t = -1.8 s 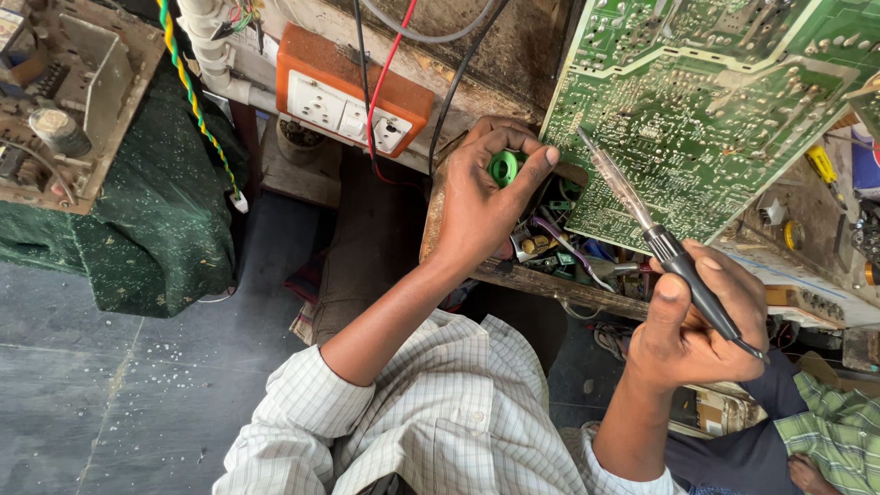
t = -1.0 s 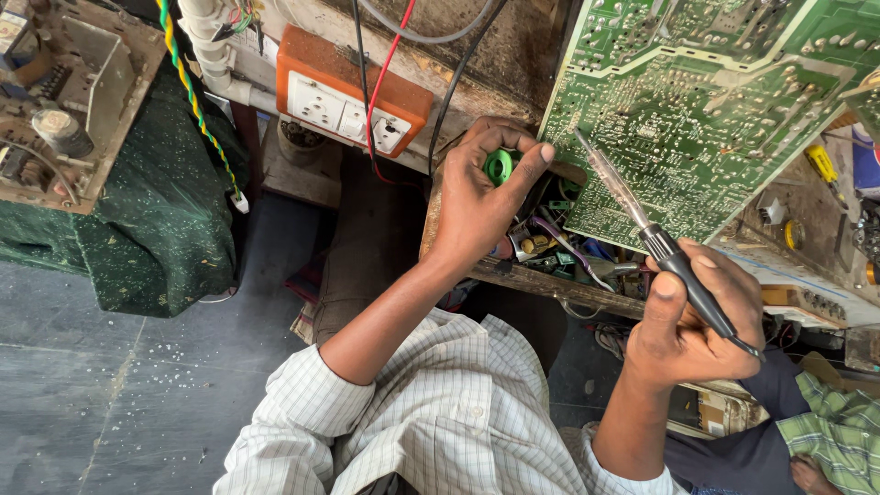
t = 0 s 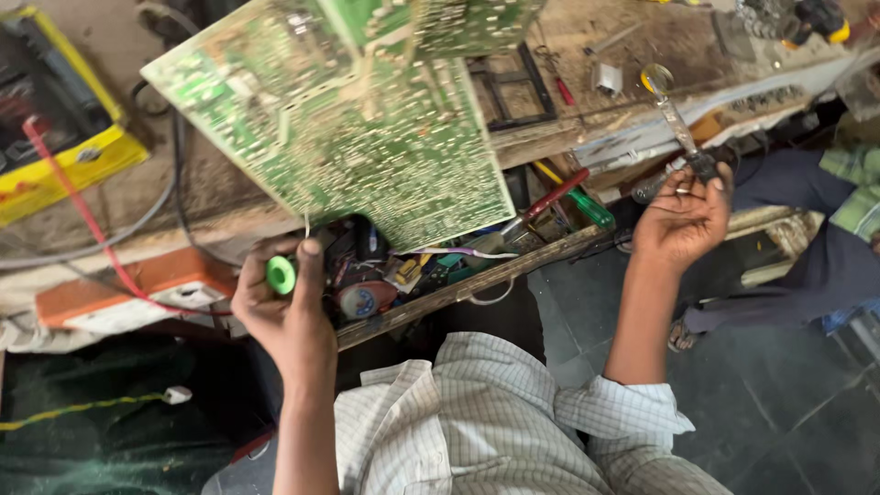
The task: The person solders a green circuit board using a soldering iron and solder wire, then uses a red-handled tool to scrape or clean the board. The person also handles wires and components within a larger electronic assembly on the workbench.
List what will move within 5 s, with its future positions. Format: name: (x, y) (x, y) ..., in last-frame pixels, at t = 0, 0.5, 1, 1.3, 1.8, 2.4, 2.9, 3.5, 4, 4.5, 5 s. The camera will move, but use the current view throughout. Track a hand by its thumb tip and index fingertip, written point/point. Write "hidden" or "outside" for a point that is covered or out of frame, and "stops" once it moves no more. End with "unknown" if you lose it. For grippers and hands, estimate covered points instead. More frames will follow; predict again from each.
black-handled soldering iron: (696, 157) (673, 166) (645, 115) (506, 203) (424, 213) (420, 213) (411, 230) stops
green solder wire spool: (280, 275) (278, 277) (259, 274) (266, 271) (269, 264) (267, 264) (264, 263) (264, 263) (269, 258) (263, 260) (262, 262)
left hand: (309, 245)/(306, 252) (308, 248)/(298, 256) (288, 252)/(284, 252) (290, 249)/(290, 250) (290, 242)/(288, 243) (286, 242)/(287, 244) (281, 241)/(284, 244) (284, 242)/(285, 244) (287, 237)/(290, 241) (277, 237)/(285, 238) (277, 238)/(287, 241)
right hand: (722, 184)/(728, 165) (688, 186)/(693, 175) (739, 208)/(719, 191) (545, 232)/(561, 196) (448, 243)/(475, 195) (443, 245)/(468, 196) (437, 265)/(462, 218) (438, 275)/(468, 221) (437, 267)/(464, 214) stops

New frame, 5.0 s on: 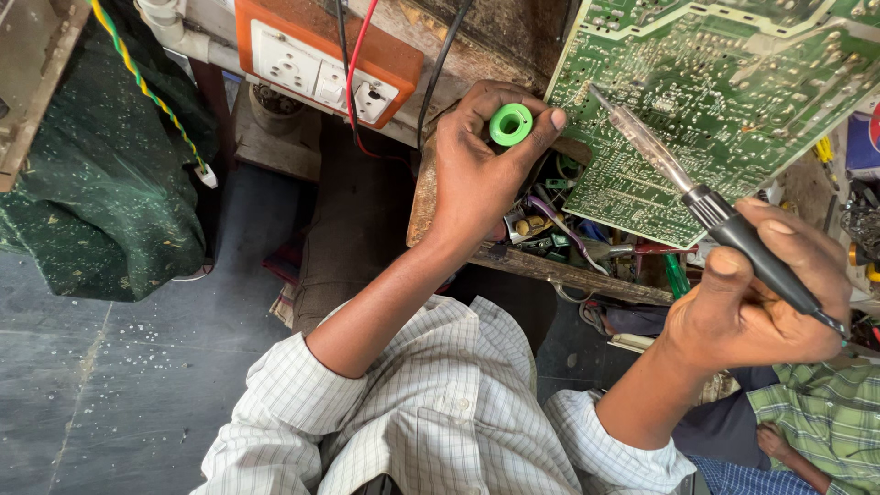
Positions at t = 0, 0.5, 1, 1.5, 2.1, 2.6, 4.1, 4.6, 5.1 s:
black-handled soldering iron: (705, 206) (749, 200) (740, 176) (744, 159) (741, 165) (751, 166) (812, 263) outside (854, 273)
left hand: (561, 117)/(547, 125) (559, 117)/(546, 122) (561, 118)/(547, 122) (562, 111)/(546, 118) (559, 116)/(549, 119) (558, 114)/(546, 122) (543, 109)/(531, 106) (546, 110)/(530, 123) (543, 124)/(533, 123)
right hand: (718, 255)/(776, 230) (776, 245)/(833, 220) (774, 222)/(823, 196) (774, 208)/(820, 182) (771, 214)/(815, 187) (785, 209)/(829, 185) (862, 310)/outside outside (856, 292)/(870, 290)

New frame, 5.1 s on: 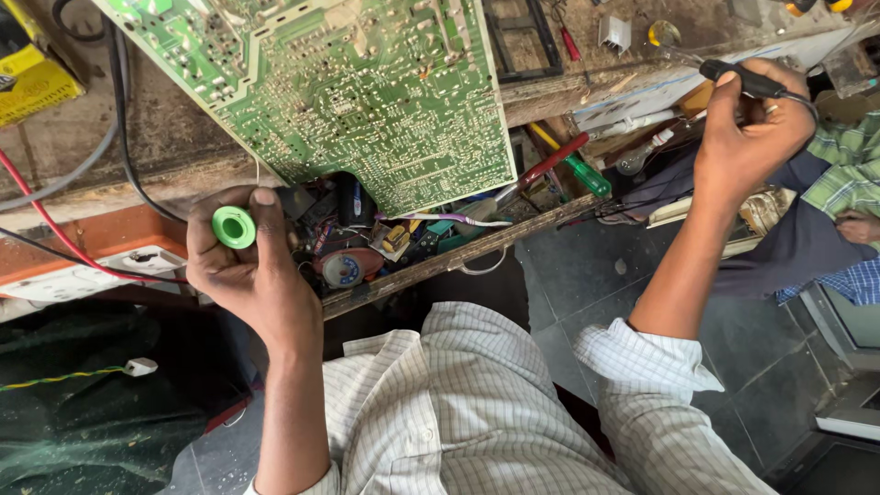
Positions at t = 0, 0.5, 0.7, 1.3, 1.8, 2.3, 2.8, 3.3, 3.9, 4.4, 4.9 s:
black-handled soldering iron: (715, 70) (708, 69) (708, 69) (701, 71) (588, 128) (405, 190) (405, 190) (399, 194) stops
green solder wire spool: (234, 227) (237, 229) (230, 229) (202, 239) (222, 207) (222, 203) (222, 198) stops
left hand: (265, 192)/(258, 198) (269, 190)/(268, 207) (264, 193)/(264, 205) (237, 205)/(227, 214) (248, 182)/(241, 178) (239, 180)/(235, 177) (236, 174)/(233, 171) stops
right hand: (729, 86)/(740, 76) (726, 81)/(743, 67) (726, 83)/(740, 70) (726, 74)/(740, 66) (619, 166)/(634, 134) (431, 229)/(465, 168) (431, 232)/(464, 173) (428, 235)/(455, 181) (433, 242)/(454, 185) stops

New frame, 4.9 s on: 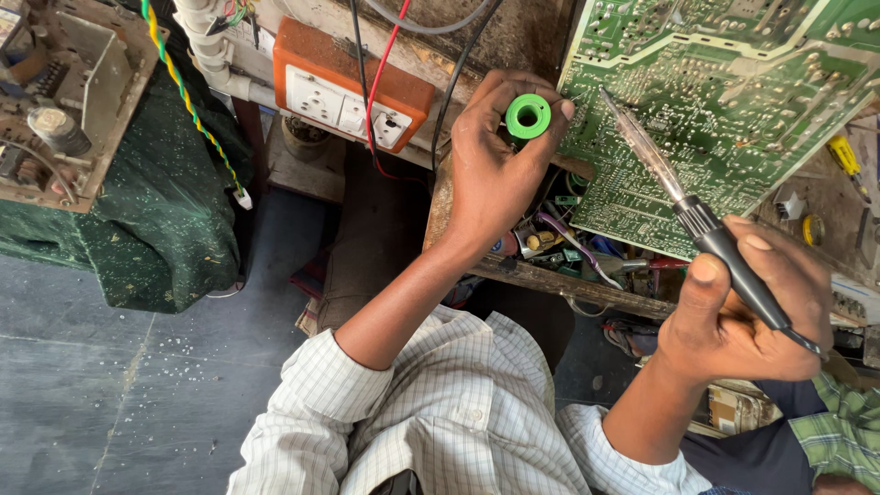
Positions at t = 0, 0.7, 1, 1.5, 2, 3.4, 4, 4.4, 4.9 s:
black-handled soldering iron: (696, 216) (694, 217) (715, 222) (703, 220) (700, 223) (716, 216) (712, 219) stops
green solder wire spool: (527, 117) (528, 116) (537, 120) (548, 119) (552, 118) (558, 119) (540, 126) (493, 166) (506, 171)
left hand: (569, 109)/(558, 109) (567, 108)/(556, 109) (579, 114)/(566, 112) (591, 109)/(578, 103) (595, 106)/(583, 103) (597, 102)/(580, 102) (578, 115)/(570, 108) (527, 154)/(523, 161) (541, 168)/(533, 164)
right hand: (707, 268)/(759, 239) (707, 268)/(759, 241) (727, 268)/(779, 247) (712, 271)/(763, 245) (707, 274)/(749, 250) (727, 265)/(770, 241) (722, 269)/(771, 240) (719, 267)/(768, 240) (720, 263)/(763, 244)

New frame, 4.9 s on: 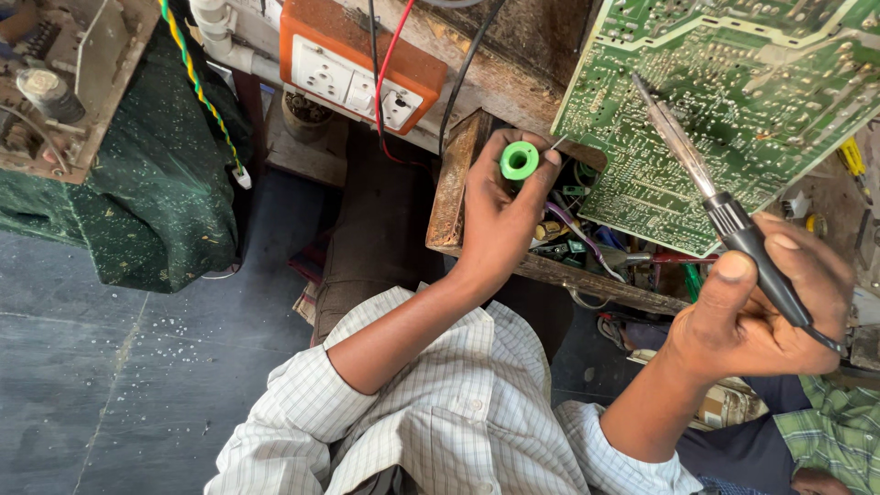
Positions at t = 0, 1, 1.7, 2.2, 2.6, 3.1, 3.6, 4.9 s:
black-handled soldering iron: (726, 213) (719, 213) (719, 212) (747, 226) (743, 239) (724, 241) (704, 227) (705, 217)
green solder wire spool: (518, 161) (519, 154) (519, 155) (516, 153) (525, 159) (522, 156) (532, 130) (537, 119)
left hand: (555, 158)/(546, 154) (555, 154)/(553, 150) (556, 156)/(554, 152) (550, 150)/(552, 150) (567, 158)/(564, 160) (565, 153)/(557, 160) (569, 125)/(562, 130) (575, 117)/(566, 120)
right hand: (736, 261)/(780, 243) (728, 260)/(770, 245) (730, 260)/(776, 242) (754, 278)/(810, 257) (752, 289)/(806, 271) (732, 288)/(782, 268) (718, 273)/(756, 251) (728, 259)/(759, 234)

